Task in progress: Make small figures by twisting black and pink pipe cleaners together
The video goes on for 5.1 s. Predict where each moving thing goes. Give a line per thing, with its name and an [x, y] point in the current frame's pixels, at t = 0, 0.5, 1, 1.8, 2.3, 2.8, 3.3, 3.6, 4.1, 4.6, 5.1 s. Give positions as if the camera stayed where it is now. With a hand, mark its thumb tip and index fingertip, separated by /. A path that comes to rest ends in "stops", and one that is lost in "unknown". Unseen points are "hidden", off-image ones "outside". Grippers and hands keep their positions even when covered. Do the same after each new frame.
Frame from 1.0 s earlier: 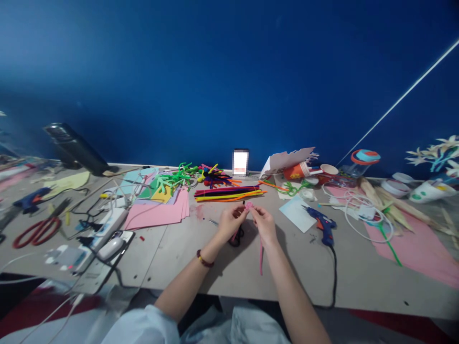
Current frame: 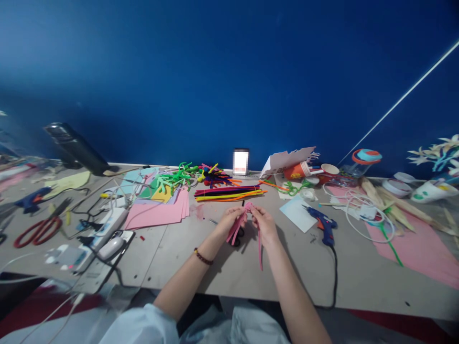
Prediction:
left hand: [247, 209]/[247, 216] [248, 210]/[249, 210] [248, 209]/[248, 205] [247, 209]/[249, 210] [246, 210]/[246, 214] [249, 211]/[249, 217] [247, 209]/[247, 216] [246, 208]/[245, 214] [244, 209]/[241, 216] [249, 210]/[248, 212] [246, 208]/[246, 215]

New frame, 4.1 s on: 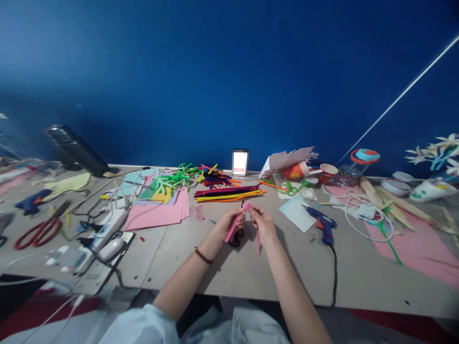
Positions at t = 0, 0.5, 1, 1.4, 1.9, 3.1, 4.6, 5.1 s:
left hand: [244, 209]/[240, 217] [248, 210]/[248, 213] [246, 208]/[245, 215] [246, 210]/[248, 215] [244, 211]/[247, 209] [243, 211]/[246, 209] [245, 210]/[245, 217] [248, 210]/[247, 215]

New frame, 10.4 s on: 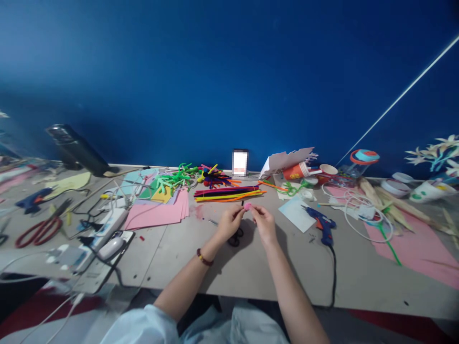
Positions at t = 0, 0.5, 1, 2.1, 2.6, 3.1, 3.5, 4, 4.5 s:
left hand: [246, 210]/[248, 213] [245, 211]/[245, 217] [248, 212]/[248, 207] [248, 212]/[248, 207] [246, 212]/[247, 207] [247, 209]/[244, 206] [247, 211]/[245, 208] [241, 206]/[242, 200] [243, 181]/[252, 173]

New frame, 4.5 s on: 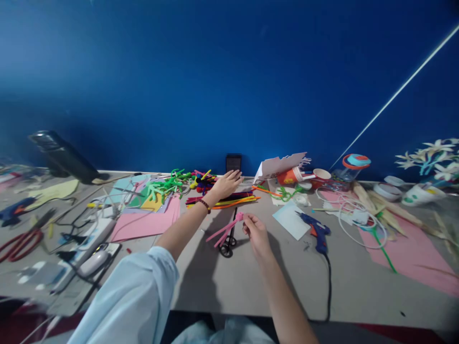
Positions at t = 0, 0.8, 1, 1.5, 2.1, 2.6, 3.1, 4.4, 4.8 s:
left hand: [237, 187]/[245, 179] [243, 216]/[245, 219] [241, 220]/[243, 222] [237, 221]/[240, 229] [236, 226]/[236, 234] [239, 224]/[237, 214] [235, 225]/[238, 218] [234, 218]/[233, 213] [236, 220]/[233, 212]

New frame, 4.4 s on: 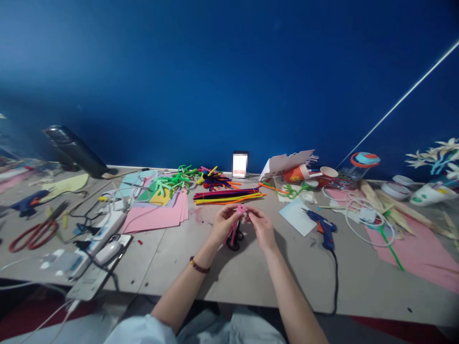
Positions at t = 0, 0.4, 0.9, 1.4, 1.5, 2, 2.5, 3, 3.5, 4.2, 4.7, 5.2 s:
twisted pink pipe cleaner figure: [241, 210] [241, 211] [243, 214] [243, 214] [244, 214] [246, 214] [243, 215] [242, 213] [241, 220] [242, 223] [247, 231] [249, 236]
bundle of straight multicolored pipe cleaners: [227, 196] [227, 196] [227, 196] [227, 196] [227, 196] [227, 196] [227, 196] [227, 196] [227, 196] [227, 203] stops
left hand: [243, 213]/[241, 207] [244, 214]/[241, 207] [244, 216]/[244, 211] [244, 216]/[244, 211] [244, 217]/[243, 212] [245, 217]/[243, 213] [245, 216]/[242, 209] [244, 214]/[244, 211] [242, 216]/[242, 213] [242, 220]/[242, 217] [246, 228]/[248, 224] [249, 234]/[252, 230]
right hand: [250, 214]/[246, 209] [248, 215]/[246, 207] [245, 215]/[245, 209] [246, 215]/[244, 211] [246, 215]/[244, 211] [246, 214]/[245, 212] [247, 214]/[243, 211] [247, 213]/[242, 207] [249, 194]/[244, 191] [248, 202]/[243, 197] [242, 207]/[240, 205] [255, 205]/[252, 192]

